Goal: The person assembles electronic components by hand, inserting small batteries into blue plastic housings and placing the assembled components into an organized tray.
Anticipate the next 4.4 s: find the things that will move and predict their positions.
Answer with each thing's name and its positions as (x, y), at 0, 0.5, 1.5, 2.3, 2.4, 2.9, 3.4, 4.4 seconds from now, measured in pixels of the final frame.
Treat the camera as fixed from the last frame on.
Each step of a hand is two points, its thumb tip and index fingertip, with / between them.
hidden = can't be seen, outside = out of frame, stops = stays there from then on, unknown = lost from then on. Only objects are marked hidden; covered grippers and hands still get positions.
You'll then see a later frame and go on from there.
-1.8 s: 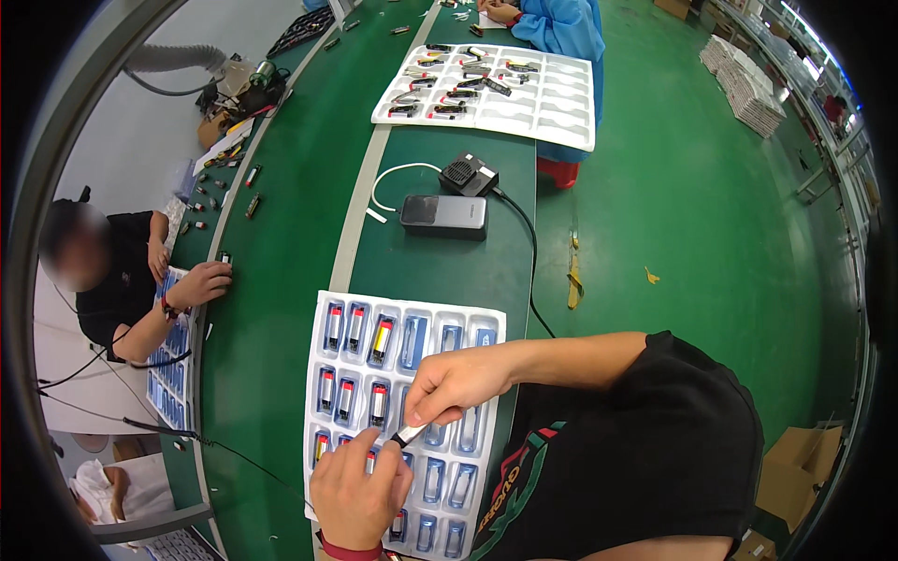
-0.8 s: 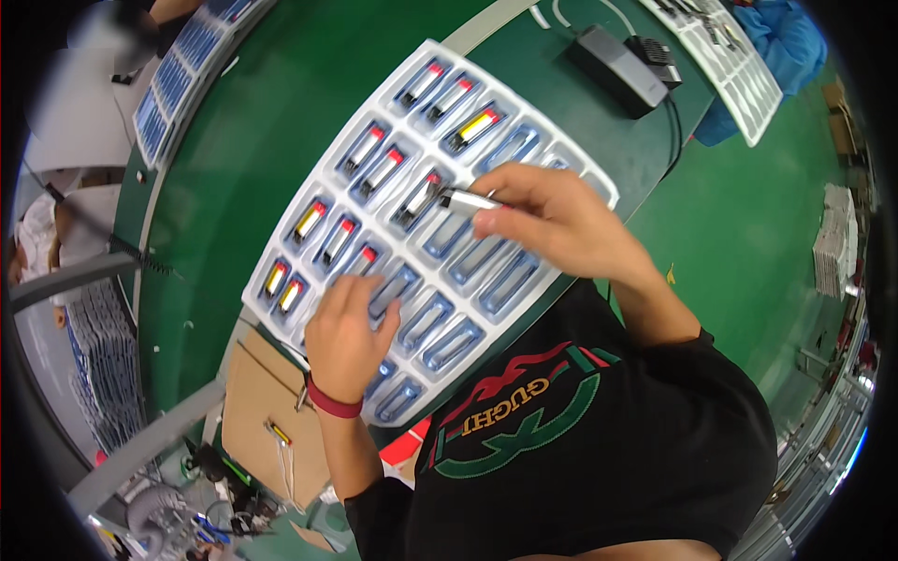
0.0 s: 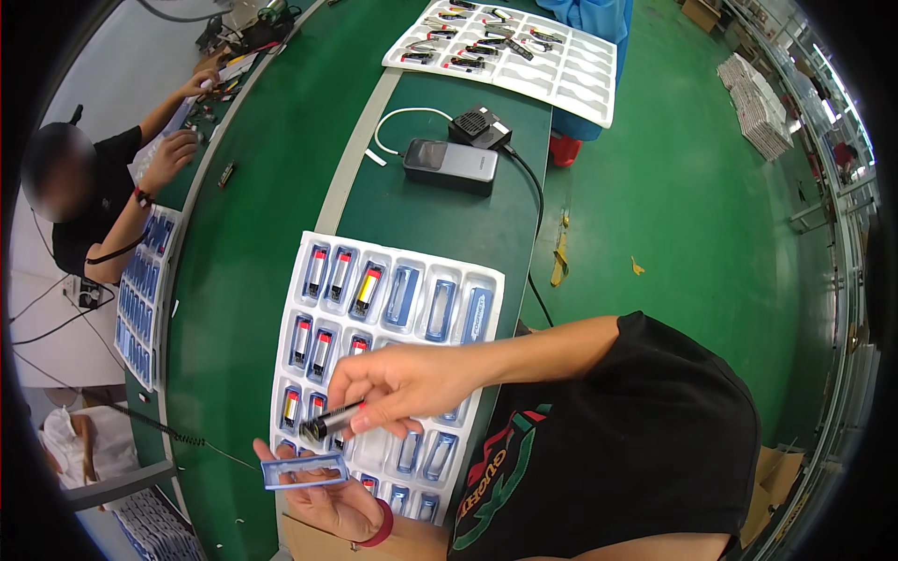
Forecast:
silver battery module with red end: (334, 419) (320, 413) (325, 436) (339, 427) (341, 426) (349, 420) (327, 476) (367, 448)
blue plastic housing: (305, 471) (324, 438) (327, 438) (338, 420) (338, 422) (338, 431) (339, 483) (381, 454)
left hand: (303, 483)/(263, 453) (347, 436)/(298, 453) (346, 442)/(307, 466) (337, 435)/(318, 419) (334, 434)/(315, 418) (337, 445)/(314, 428) (344, 488)/(298, 494) (376, 467)/(350, 451)
right hand: (355, 422)/(338, 415) (340, 420)/(307, 383) (329, 431)/(314, 399) (356, 418)/(340, 400) (360, 419)/(345, 402) (354, 435)/(332, 418) (363, 472)/(326, 465) (405, 438)/(368, 433)

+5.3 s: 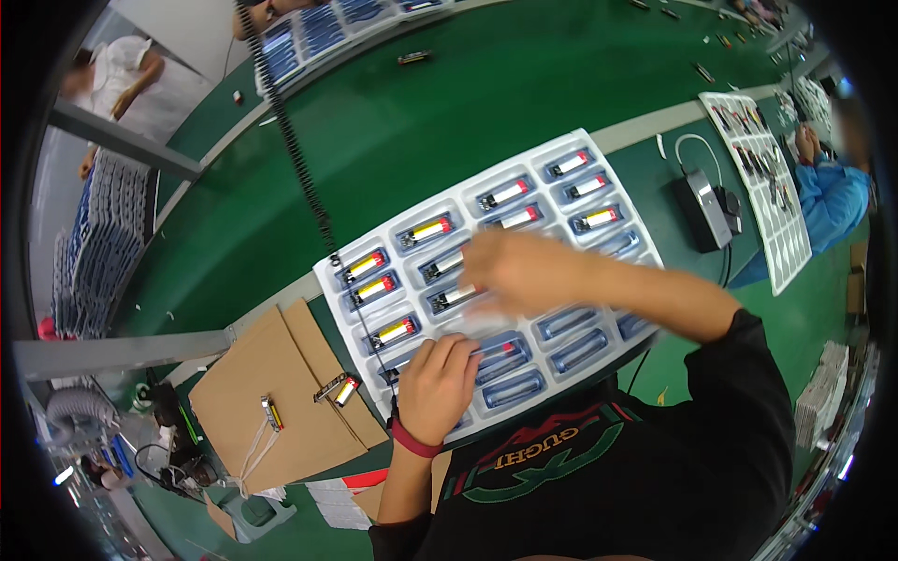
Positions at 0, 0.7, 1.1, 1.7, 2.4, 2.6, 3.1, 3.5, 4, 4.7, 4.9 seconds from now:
silver battery module with red end: (491, 355) (437, 358) (474, 330) stops
blue plastic housing: (491, 358) (443, 362) (474, 332) stops
silver battery module with red end: (413, 58) (514, 75) (647, 128) (671, 298) (589, 319) (568, 315) (561, 322) (549, 336) (552, 332) (573, 318) (550, 300)
blue plastic housing: (553, 293) (553, 293) (553, 293) (546, 311) (529, 349) (542, 341) (530, 344) (508, 345) (505, 321) (520, 304) (505, 300)
left hand: (473, 358)/(468, 349) (449, 373)/(446, 349) (464, 334)/(466, 323) (564, 292)/(566, 277) (568, 326)/(556, 300) (552, 334)/(574, 312) (538, 338)/(557, 319) (525, 349)/(534, 329) (536, 333)/(522, 306) (508, 366)/(468, 319) (457, 326)/(449, 282)
right hand: (470, 302)/(470, 281) (404, 77)/(427, 66) (672, 148)/(620, 123) (684, 311)/(672, 287) (622, 326)/(599, 308) (614, 318)/(592, 299) (604, 327)/(579, 323) (590, 342)/(566, 335) (577, 342)/(566, 308) (605, 328)/(607, 275) (591, 308)/(578, 264)

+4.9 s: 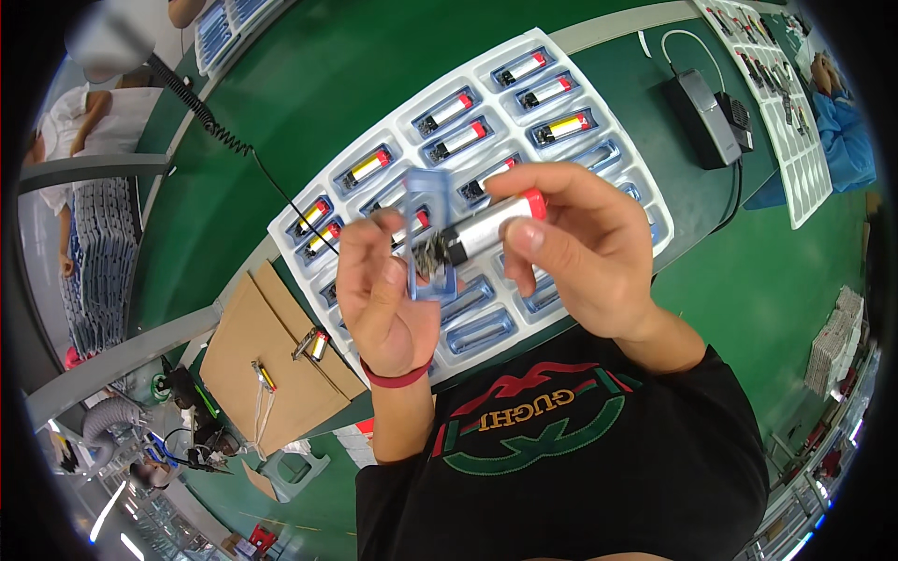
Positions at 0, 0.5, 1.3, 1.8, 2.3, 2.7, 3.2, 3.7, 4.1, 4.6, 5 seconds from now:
silver battery module with red end: (481, 231) (472, 236) (452, 247) (453, 237) (444, 260) (435, 281) (496, 232) (534, 202) (513, 209) stops
blue plastic housing: (429, 236) (439, 254) (452, 250) (447, 238) (457, 269) (446, 304) (464, 330) (535, 203) (513, 210) stops
silver battery module with red end: (262, 373) (262, 373) (262, 373) (262, 373) (262, 373) (262, 373) (262, 373) (264, 376) (265, 340) (435, 284) (486, 294)
left hand: (365, 276)/(361, 225) (456, 280)/(391, 245) (470, 288)/(422, 247) (432, 258)/(424, 217) (446, 275)/(435, 248) (416, 286)/(410, 261) (437, 334)/(420, 314) (267, 372)/(256, 371) (264, 347)/(246, 331) (407, 308)/(371, 263) (426, 317)/(427, 296)
right hand: (512, 244)/(492, 185) (501, 242)/(500, 187) (474, 252)/(494, 210) (477, 255)/(481, 208) (495, 278)/(493, 256) (517, 310)/(490, 278) (498, 332)/(476, 306) (551, 199)/(542, 178) (496, 265)/(479, 216) (463, 310)/(448, 263) (507, 315)/(494, 276)

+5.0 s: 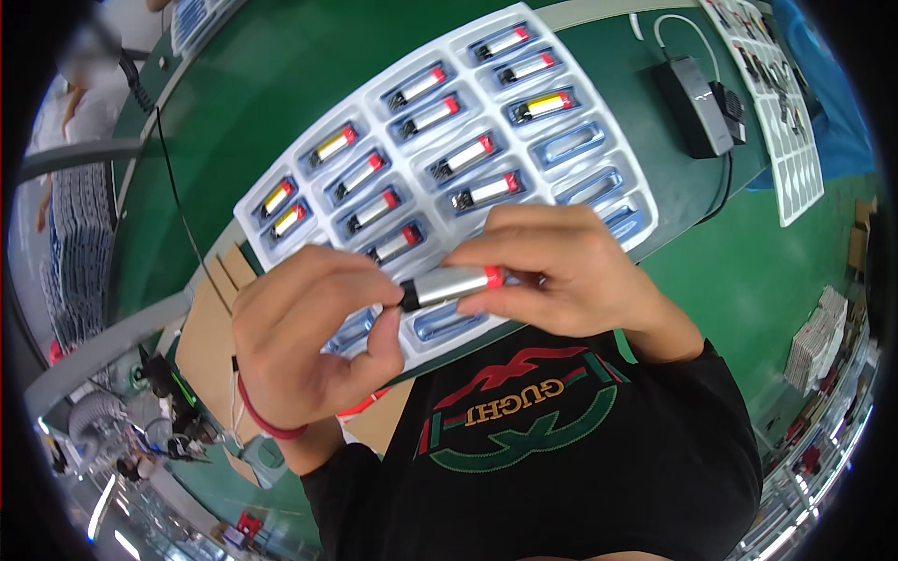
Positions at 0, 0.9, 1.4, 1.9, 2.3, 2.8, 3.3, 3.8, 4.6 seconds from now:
silver battery module with red end: (449, 286) (593, 247) (690, 215) (629, 198) (488, 235) (430, 255) (414, 246) (427, 235) (431, 329)
blue plastic housing: (568, 144) (568, 144) (578, 124) (462, 227) (417, 244) (424, 251) (410, 245) (411, 238) (423, 334)
left hand: (385, 310)/(383, 289) (531, 224)/(537, 190) (559, 160)/(565, 112) (471, 273)/(406, 158) (425, 285)/(360, 244) (435, 287)/(384, 246) (418, 273)/(379, 242) (393, 264)/(356, 245) (420, 303)/(365, 255)
right hand: (473, 308)/(458, 266) (598, 274)/(609, 239) (694, 227)/(681, 195) (644, 226)/(635, 157) (534, 259)/(511, 191) (468, 257)/(450, 200) (446, 250)/(446, 209) (433, 245)/(437, 185) (491, 346)/(489, 336)

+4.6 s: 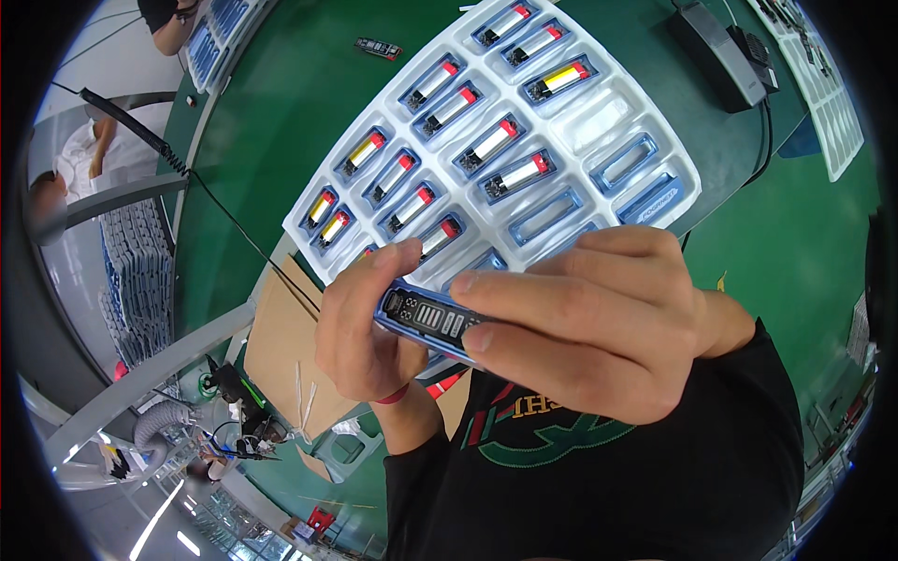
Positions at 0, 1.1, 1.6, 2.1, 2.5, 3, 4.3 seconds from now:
silver battery module with red end: (438, 318) (459, 303) (443, 293) (463, 281) (525, 286) hidden (588, 118)
blue plastic housing: (438, 323) (480, 329) (456, 314) (476, 302) (531, 301) (502, 280) (589, 120)
yellow and silver battery module: (376, 48) (376, 48) (376, 48) (376, 48) (376, 48) (376, 48) (463, 187)
left hand: (442, 293)/(385, 251) (455, 313)/(407, 273) (438, 301)/(385, 247) (428, 304)/(411, 268) (528, 316)/(484, 317) (510, 299)/(467, 254) (456, 216)/(420, 161)
right hand: (507, 333)/(491, 323) (511, 313)/(507, 269) (502, 311)/(493, 276) (535, 263)/(503, 242) (526, 296)/(516, 195) (519, 279)/(518, 230) (500, 229)/(493, 154)

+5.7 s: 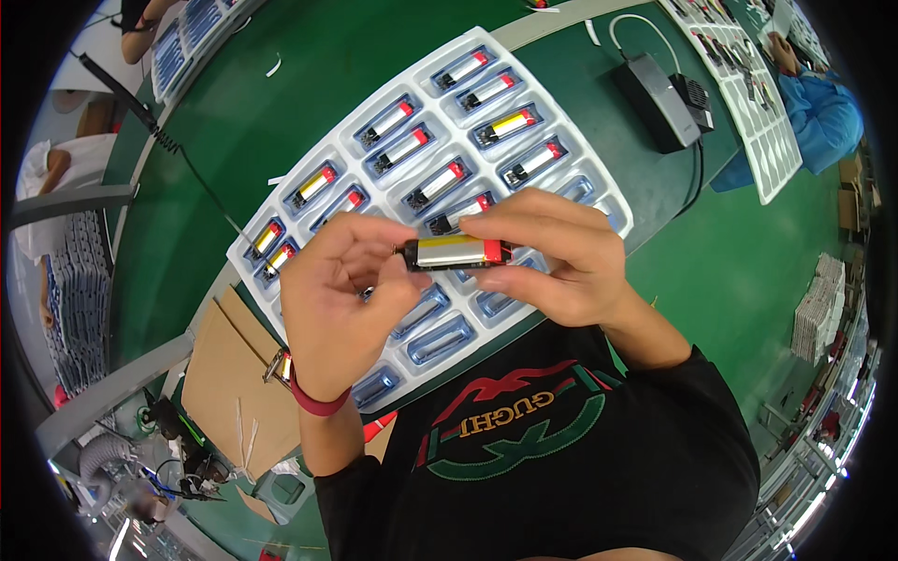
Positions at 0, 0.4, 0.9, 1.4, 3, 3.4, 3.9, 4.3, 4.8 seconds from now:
yellow and silver battery module: (455, 254) (409, 365) (376, 318) (383, 294) (353, 281) (351, 283) (367, 275) hidden hidden
blue plastic housing: hidden (335, 356) (353, 355) (305, 323) (353, 281) (345, 282) (363, 274) (389, 266) (400, 273)
left hand: (401, 275)/(405, 241) (420, 383)/(417, 356) (353, 373)/(344, 351) (320, 346)/(267, 322) (358, 312)/(325, 273) (365, 304)/(324, 265) (394, 277)/(354, 252) (396, 288)/(383, 254) (392, 296)/(358, 263)
right hand: (482, 285)/(472, 233) (507, 373)/(481, 352) (480, 298)/(456, 284) (467, 269)/(443, 235) (385, 276)/(401, 258) (380, 274)/(398, 261) (390, 266)/(397, 249) (422, 250)/(423, 204) (439, 263)/(426, 238)

